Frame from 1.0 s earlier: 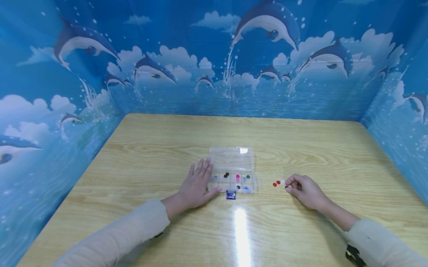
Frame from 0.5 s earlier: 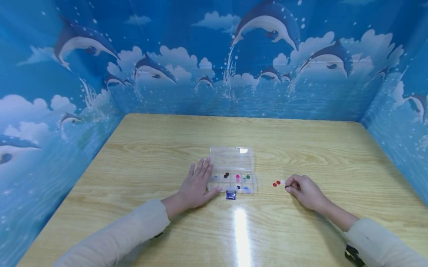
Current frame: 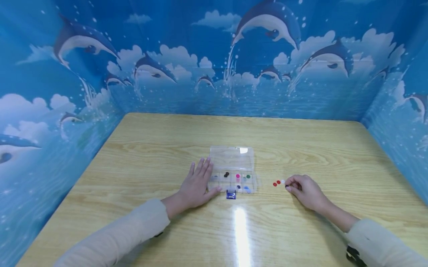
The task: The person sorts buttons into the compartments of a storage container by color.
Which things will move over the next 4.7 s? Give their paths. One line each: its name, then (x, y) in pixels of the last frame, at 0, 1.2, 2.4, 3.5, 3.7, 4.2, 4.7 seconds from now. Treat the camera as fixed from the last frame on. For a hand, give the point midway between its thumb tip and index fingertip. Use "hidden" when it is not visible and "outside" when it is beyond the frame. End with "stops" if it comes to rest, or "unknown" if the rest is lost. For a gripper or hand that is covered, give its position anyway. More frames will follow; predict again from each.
dark purple button: (287, 186) (285, 182) (270, 181) (257, 179) (253, 179) (246, 180) (238, 184)
right hand: (286, 188) (286, 183) (271, 180) (258, 178) (254, 178) (247, 179) (238, 183)

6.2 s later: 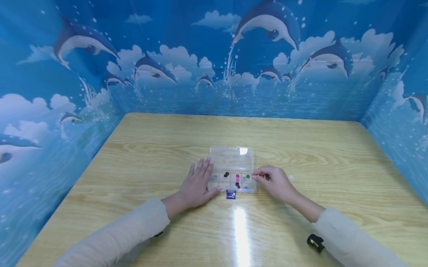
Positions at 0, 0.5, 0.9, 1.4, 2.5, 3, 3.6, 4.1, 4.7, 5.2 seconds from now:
red button: (275, 184) (275, 184) (275, 184) (275, 184) (274, 183) (274, 183) (275, 182) (275, 181) (268, 181) (265, 180)
right hand: (252, 178) (259, 177) (264, 180) (271, 185) (274, 185) (274, 185) (275, 182) (274, 180) (269, 181) (266, 180)

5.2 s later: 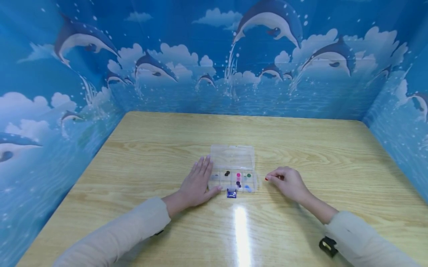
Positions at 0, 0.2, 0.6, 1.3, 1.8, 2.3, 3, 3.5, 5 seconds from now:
red button: (266, 179) (264, 178) (259, 177) (249, 176) (243, 176) (236, 178) (226, 183) stops
right hand: (266, 179) (264, 178) (259, 177) (250, 176) (243, 176) (236, 177) (225, 181) (230, 175) (257, 178)

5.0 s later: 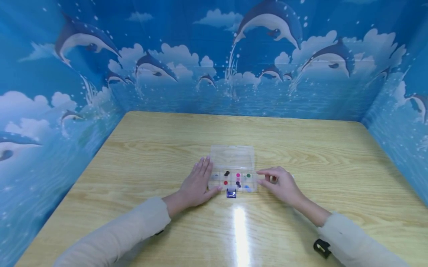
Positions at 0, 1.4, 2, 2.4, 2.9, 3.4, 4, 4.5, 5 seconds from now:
right hand: (257, 178) (277, 184) (278, 182) (278, 182) (278, 181) (279, 181) (280, 181) (278, 180) (275, 179)

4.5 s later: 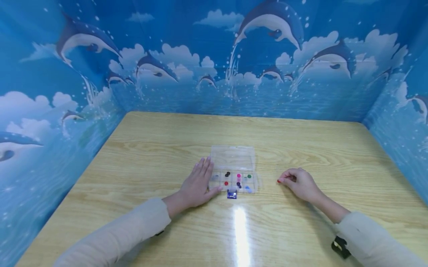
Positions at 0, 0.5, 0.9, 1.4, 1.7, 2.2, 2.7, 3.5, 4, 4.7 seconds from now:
red button: (279, 181) (275, 180) (272, 178) (267, 177) (262, 176) (252, 176) (240, 177) (229, 180) stops
right hand: (279, 180) (276, 180) (273, 178) (269, 177) (263, 176) (253, 176) (242, 177) (230, 180) (227, 183) (241, 173)

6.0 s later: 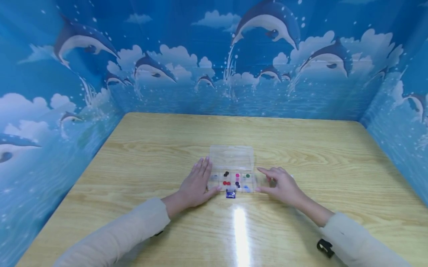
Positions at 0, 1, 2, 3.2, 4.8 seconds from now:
right hand: (256, 180) (275, 181) (283, 183) (283, 182) (283, 177)

